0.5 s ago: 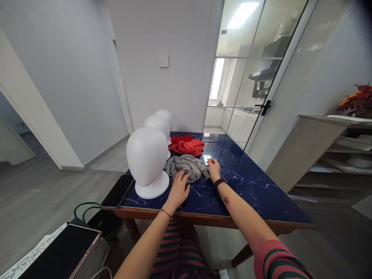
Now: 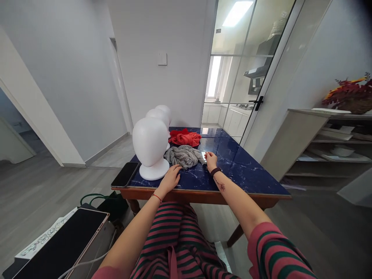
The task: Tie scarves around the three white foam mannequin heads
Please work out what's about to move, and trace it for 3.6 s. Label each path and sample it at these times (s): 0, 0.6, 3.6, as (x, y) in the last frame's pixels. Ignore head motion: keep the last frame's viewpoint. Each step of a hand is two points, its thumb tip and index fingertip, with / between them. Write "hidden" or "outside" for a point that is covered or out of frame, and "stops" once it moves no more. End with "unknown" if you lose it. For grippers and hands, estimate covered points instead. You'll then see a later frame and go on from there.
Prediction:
left hand: (179, 175)/(183, 169) (180, 176)/(183, 173) (192, 177)/(195, 172)
right hand: (206, 151)/(204, 154) (201, 158)/(199, 159) (197, 160)/(195, 161)

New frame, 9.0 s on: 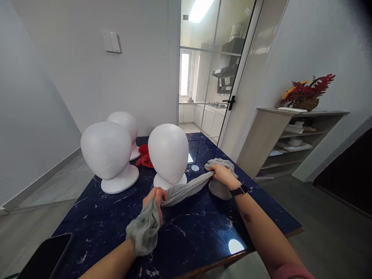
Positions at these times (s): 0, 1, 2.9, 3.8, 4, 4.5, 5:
grey scarf: (189, 188) (219, 184) (197, 170) (198, 174) (197, 174) (192, 179) (191, 189)
left hand: (161, 190)/(165, 203) (233, 205)/(229, 203) (149, 172)/(151, 168) (145, 180)/(148, 176) (140, 170)/(149, 170) (163, 201)/(169, 197) (177, 212)/(175, 199)
right hand: (215, 174)/(210, 171) (217, 131)/(216, 126) unknown

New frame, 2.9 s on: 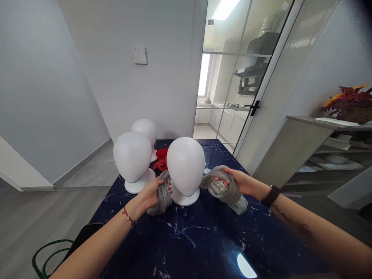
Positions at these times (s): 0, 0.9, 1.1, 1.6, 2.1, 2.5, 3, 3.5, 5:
grey scarf: (212, 184) (212, 190) (212, 190) (207, 194) (205, 205) (202, 211) (200, 212) (198, 214) (229, 217)
left hand: (166, 180)/(168, 176) (163, 188)/(165, 184) (159, 179)/(167, 179) (178, 211)/(183, 207) (190, 224)/(188, 210) (188, 233)/(198, 229) (184, 216)/(194, 206) (187, 218)/(194, 201) (186, 221)/(195, 211)

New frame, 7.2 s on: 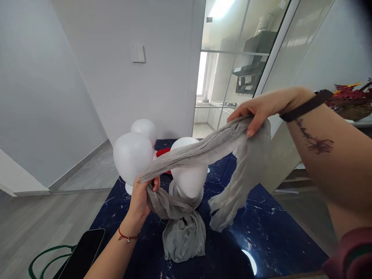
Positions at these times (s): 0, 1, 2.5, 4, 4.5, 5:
grey scarf: (189, 174) (185, 206) (195, 228) (180, 201) (186, 213) (193, 224)
left hand: (155, 172)/(154, 184) (169, 161)/(171, 162) (186, 256)/(194, 245) (172, 185)/(173, 181) (175, 189)/(173, 187) (177, 191)/(175, 189)
right hand: (231, 114)/(231, 125) (226, 121)/(227, 121) (194, 247)/(191, 242) (173, 126)/(175, 125) (206, 155)/(212, 155) (199, 205)/(197, 207)

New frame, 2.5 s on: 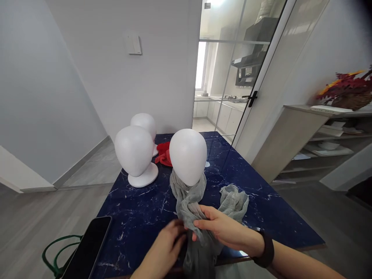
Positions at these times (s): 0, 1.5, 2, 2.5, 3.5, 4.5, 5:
grey scarf: (195, 211) (180, 188) (187, 200) (193, 209) (192, 214) (188, 217) (191, 208)
left hand: (187, 235)/(195, 227) (173, 175)/(173, 171) (176, 179)/(174, 177) (178, 180)/(176, 179) (180, 199)/(176, 196) (176, 212)/(179, 208) (192, 216)/(195, 214)
right hand: (194, 225)/(191, 223) (172, 118)/(174, 116) (205, 146)/(211, 146) (199, 192)/(197, 195) (193, 199)/(191, 195) (212, 195)/(206, 196) unknown

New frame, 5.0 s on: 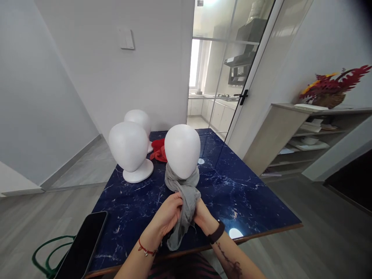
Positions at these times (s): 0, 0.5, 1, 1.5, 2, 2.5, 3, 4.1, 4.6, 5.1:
left hand: (186, 205)/(189, 203) (185, 192)/(190, 192) (188, 197)/(195, 194) (189, 198)/(185, 189) (186, 195)/(182, 191) (188, 196)/(190, 191) (184, 192)/(187, 188) (183, 184)/(184, 184) (179, 186)/(180, 181) (185, 181)/(186, 191)

